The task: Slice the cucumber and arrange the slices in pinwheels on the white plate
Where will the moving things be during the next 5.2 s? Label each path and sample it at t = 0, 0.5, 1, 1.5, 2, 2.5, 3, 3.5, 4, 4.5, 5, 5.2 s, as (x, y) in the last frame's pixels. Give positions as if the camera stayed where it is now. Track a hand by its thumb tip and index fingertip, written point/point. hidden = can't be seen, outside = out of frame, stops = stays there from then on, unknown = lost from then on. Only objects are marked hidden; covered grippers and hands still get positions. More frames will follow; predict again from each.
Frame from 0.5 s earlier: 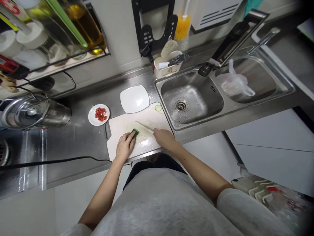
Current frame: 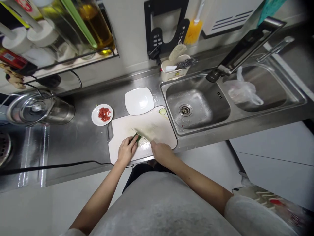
kitchen knife with black handle: (150, 140) (148, 141) (148, 141) (147, 140) (149, 141) (148, 141) (155, 140) (159, 140) (160, 139) (153, 143) stops
thin cucumber slice: hidden hidden hidden hidden hidden hidden (142, 131) (137, 131) (119, 126) stops
left hand: (136, 143)/(138, 135) (136, 143)/(137, 136) (136, 143)/(137, 136) (135, 143)/(137, 135) (136, 143)/(137, 134) (135, 142)/(137, 134) (136, 139)/(133, 128) (135, 129)/(135, 129) (121, 127)/(117, 121) (134, 140)/(136, 136) stops
right hand: (152, 146)/(153, 145) (154, 148)/(152, 147) (154, 152)/(152, 147) (153, 153)/(151, 146) (153, 153)/(151, 147) (154, 148)/(150, 146) (156, 145)/(156, 137) (162, 147)/(159, 136) (164, 144)/(163, 140) (156, 146)/(158, 146) (154, 147)/(155, 148) (155, 148)/(155, 148)

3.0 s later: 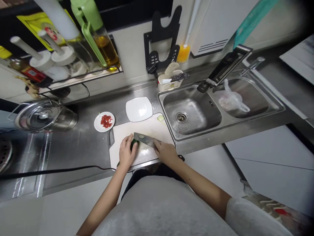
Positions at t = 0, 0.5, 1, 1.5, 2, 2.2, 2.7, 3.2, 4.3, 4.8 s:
thin cucumber slice: (142, 136) (137, 137) (120, 132) stops
left hand: (136, 144)/(133, 134) (136, 134)/(135, 134) (122, 133)/(118, 128) (134, 145)/(136, 141) stops
right hand: (155, 149)/(155, 142) (161, 151)/(158, 141) (163, 148)/(162, 145) (155, 150)/(157, 150) (153, 151)/(155, 152) (154, 152)/(154, 152) (156, 153)/(153, 153) (155, 152)/(152, 152) (154, 150)/(151, 151) (153, 150)/(150, 150)

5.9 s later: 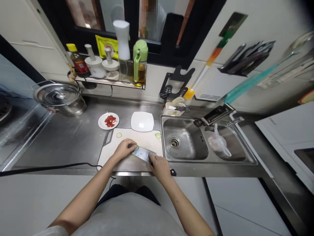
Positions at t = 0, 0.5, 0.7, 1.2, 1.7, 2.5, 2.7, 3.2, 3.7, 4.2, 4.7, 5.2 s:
kitchen knife with black handle: (151, 158) (149, 157) (150, 155) (146, 155) (141, 156) (141, 156) (142, 156) (142, 156) (141, 157) (146, 154) (162, 159) (167, 162)
thin cucumber slice: (136, 147) (124, 138) (121, 135) stops
thin cucumber slice: hidden hidden hidden hidden hidden hidden hidden hidden hidden (135, 144) (149, 138) (159, 135)
left hand: (136, 146)/(136, 145) (124, 137)/(124, 137) (121, 134)/(121, 134) (129, 147)/(131, 146) (130, 150)/(133, 147) (130, 150)/(133, 147) (129, 150)/(133, 147) (129, 150)/(133, 146) (130, 150)/(133, 147) (127, 146)/(129, 143) (150, 139)/(150, 139) (158, 135)/(159, 136)
right hand: (150, 163)/(149, 154) (152, 162)/(150, 156) (153, 161)/(151, 155) (148, 157)/(148, 157) (144, 160)/(144, 161) (145, 162)/(143, 161) (145, 162)/(143, 161) (144, 161)/(142, 160) (143, 161)/(142, 160) (146, 161)/(147, 153) (164, 166)/(164, 158) (169, 169)/(170, 163)

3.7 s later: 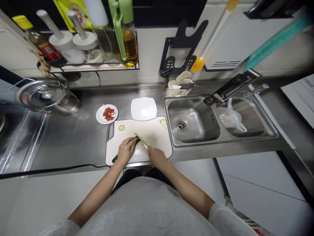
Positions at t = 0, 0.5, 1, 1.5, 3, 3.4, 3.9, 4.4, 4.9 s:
kitchen knife with black handle: (147, 147) (152, 145) (171, 147) (176, 150) (148, 147) (147, 147) (146, 146) (144, 145) (144, 144)
thin cucumber slice: hidden (139, 136) (153, 127) (164, 122) stops
left hand: (134, 142)/(137, 139) (131, 140)/(133, 136) (155, 128)/(155, 128) (164, 122)/(164, 122) (134, 142)/(136, 139) stops
right hand: (150, 152)/(149, 151) (153, 152)/(154, 143) (173, 155)/(172, 146) (179, 157)/(179, 150) (153, 155)/(151, 153) (153, 156)/(150, 153) (151, 154)/(148, 153) (149, 153)/(147, 152) (149, 151)/(146, 150)

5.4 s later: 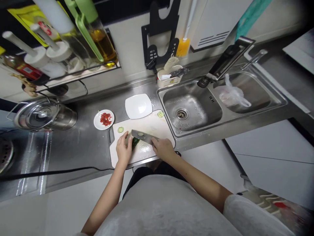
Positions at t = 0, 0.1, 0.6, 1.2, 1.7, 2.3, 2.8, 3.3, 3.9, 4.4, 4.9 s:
kitchen knife with black handle: (152, 140) (154, 140) (158, 145) (162, 143) (155, 143) (149, 145) (149, 145) (148, 144) stops
thin cucumber slice: (140, 134) (140, 135) (142, 138) (122, 129) stops
left hand: (131, 138)/(129, 132) (133, 136)/(131, 131) (140, 137)/(141, 136) (120, 129)/(121, 128) (134, 140)/(135, 137) (136, 142)/(137, 139) stops
right hand: (153, 145)/(153, 141) (156, 147)/(153, 139) (161, 152)/(156, 143) (166, 149)/(164, 144) (159, 148)/(159, 147) (153, 151)/(153, 150) (155, 152)/(153, 151) (155, 151)/(151, 150) (153, 153)/(151, 150) (151, 153)/(150, 149) (151, 149)/(149, 149)

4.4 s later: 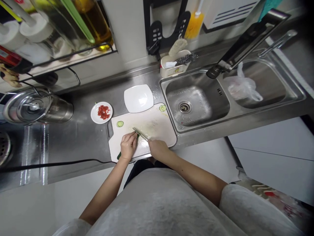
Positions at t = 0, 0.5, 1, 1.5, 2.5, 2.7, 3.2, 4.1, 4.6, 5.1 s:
kitchen knife with black handle: (147, 140) (147, 140) (148, 140) (154, 136) (161, 137) (163, 137) (162, 137) (148, 141) stops
thin cucumber slice: hidden hidden hidden (141, 130) (131, 125) (124, 124) stops
left hand: (136, 137)/(138, 135) (136, 137)/(138, 134) (136, 137)/(138, 134) (132, 135)/(132, 129) (129, 125)/(129, 125) (123, 124)/(122, 123) (121, 124)/(120, 122) (136, 138)/(138, 134) stops
right hand: (152, 149)/(150, 145) (152, 146)/(149, 145) (152, 145)/(150, 144) (155, 142)/(156, 138) (166, 143)/(164, 136) (167, 142)/(166, 136) (167, 142)/(166, 137) (152, 146)/(153, 145) (155, 148)/(152, 147) (154, 148)/(151, 146)

